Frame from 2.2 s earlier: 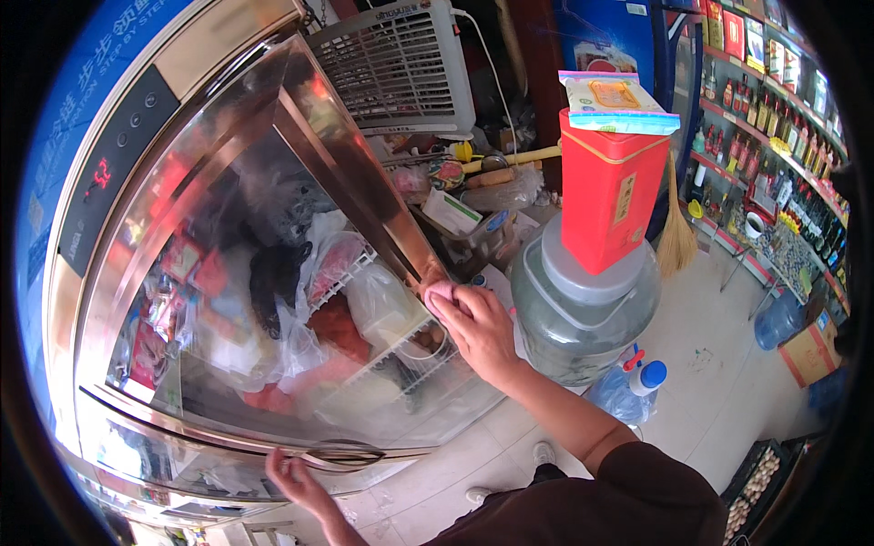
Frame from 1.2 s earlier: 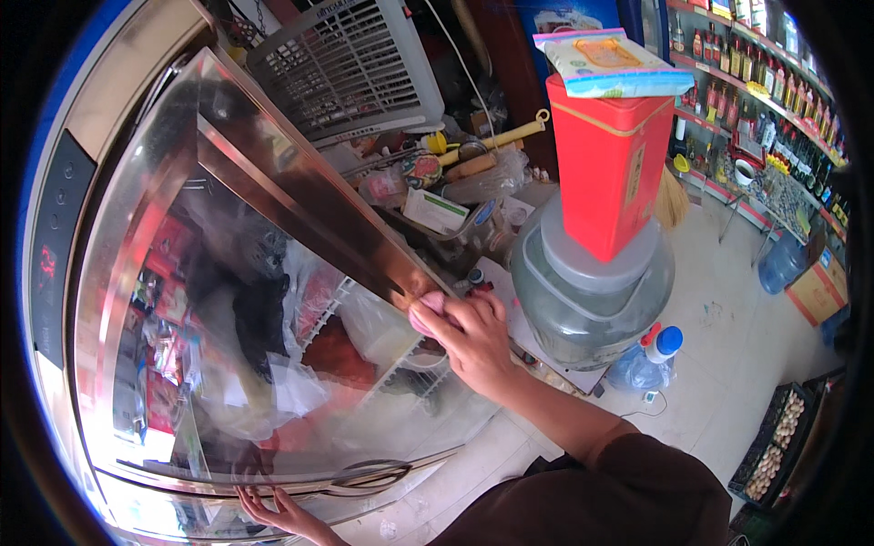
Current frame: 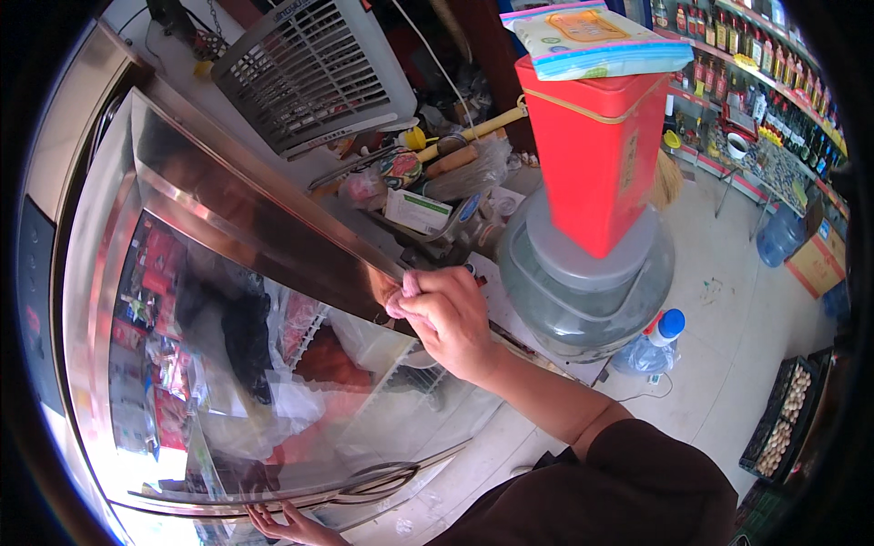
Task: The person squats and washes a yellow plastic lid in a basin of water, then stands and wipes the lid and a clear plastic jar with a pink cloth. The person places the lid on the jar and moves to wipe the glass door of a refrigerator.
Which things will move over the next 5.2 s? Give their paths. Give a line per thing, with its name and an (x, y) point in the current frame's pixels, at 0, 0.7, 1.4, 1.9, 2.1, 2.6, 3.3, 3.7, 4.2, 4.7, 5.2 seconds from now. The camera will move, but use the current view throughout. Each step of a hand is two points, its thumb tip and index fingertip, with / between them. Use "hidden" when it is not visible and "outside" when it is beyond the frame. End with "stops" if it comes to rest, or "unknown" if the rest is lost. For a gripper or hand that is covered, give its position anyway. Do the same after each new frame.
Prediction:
pink cloth: (403, 296) (394, 300) (376, 295) (404, 307) (383, 295) (400, 302) (404, 291) (423, 301) (386, 280) (421, 305) (394, 280)
right hand: (402, 308)/(407, 298) (394, 315)/(397, 309) (376, 313)/(377, 306) (404, 319)/(407, 316) (380, 312)/(384, 303) (399, 316)/(406, 310) (398, 302)/(407, 298) (405, 306)/(424, 302) (379, 282)/(400, 276) (404, 308)/(426, 300) (384, 286)/(408, 281)

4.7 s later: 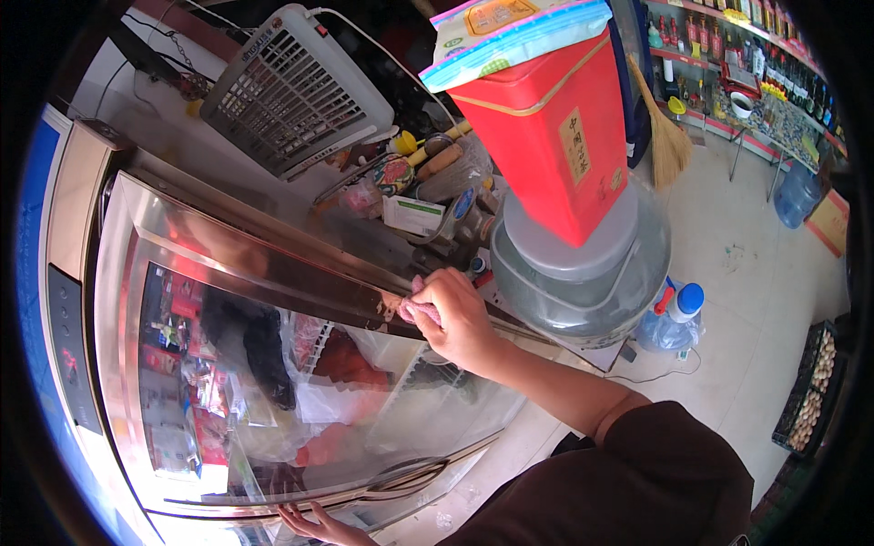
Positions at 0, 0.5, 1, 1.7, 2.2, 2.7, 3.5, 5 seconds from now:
pink cloth: (415, 303) (385, 283) (412, 298) (403, 294) (399, 288) (406, 309) (406, 320) (407, 321)
right hand: (401, 307)/(418, 298) (378, 289)/(397, 283) (402, 300)/(419, 293) (394, 292)/(405, 285) (387, 294)/(408, 291) (398, 319)/(403, 315) (400, 337)/(398, 336) (397, 335)/(402, 335)

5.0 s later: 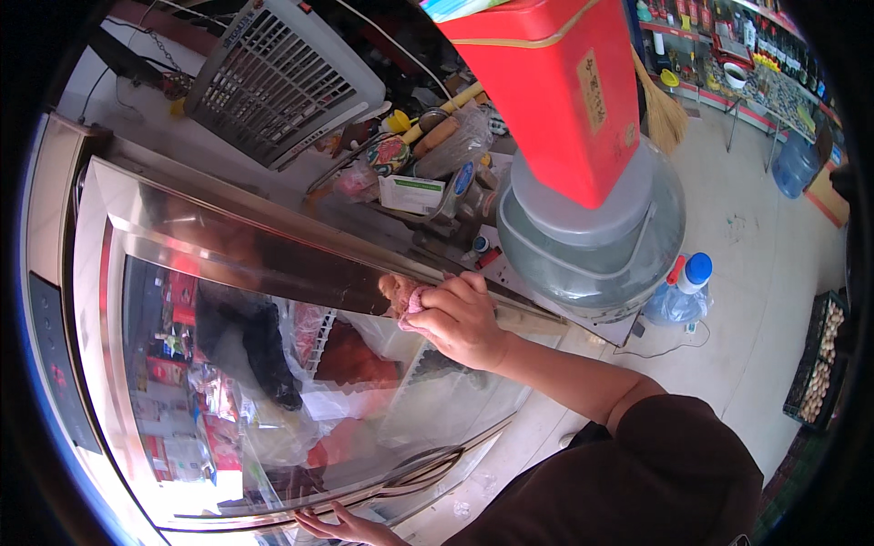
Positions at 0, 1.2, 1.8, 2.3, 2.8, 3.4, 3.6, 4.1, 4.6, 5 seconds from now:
pink cloth: (414, 306) (453, 314) (462, 291) (463, 290) (237, 245) (380, 286) (415, 295) (534, 349) (449, 437) (456, 528)
left hand: (333, 498)/(295, 514) (336, 496)/(297, 509) (341, 496)/(297, 510) (337, 494)/(292, 513) (331, 497)/(292, 517) (325, 495)/(287, 511) (340, 498)/(301, 508) (446, 532)/(410, 527) outside outside
right hand: (404, 322)/(409, 321) (448, 326)/(455, 318) (441, 304)/(446, 283) (455, 309)/(456, 289) (263, 288)/(262, 257) (484, 333)/(483, 306) (426, 334)/(418, 290) (530, 338)/(528, 331) (466, 432)/(429, 396) (438, 522)/(427, 521)

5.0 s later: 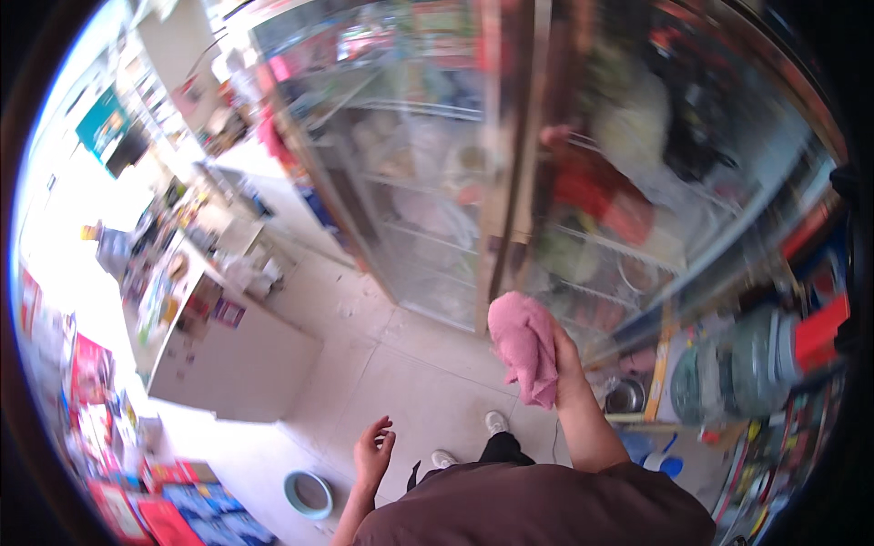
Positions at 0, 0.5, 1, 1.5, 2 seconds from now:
pink cloth: (524, 344) (404, 432) (364, 518) (323, 526) (288, 498)
left hand: (391, 434)/(386, 419) (416, 472)/(403, 460) (358, 518)/(364, 504) (323, 530)/(329, 519) (284, 501)/(291, 497)
right hand: (535, 323)/(515, 308) (412, 418)/(405, 419) (383, 524)/(371, 525) (335, 517)/(326, 510) (284, 487)/(285, 482)

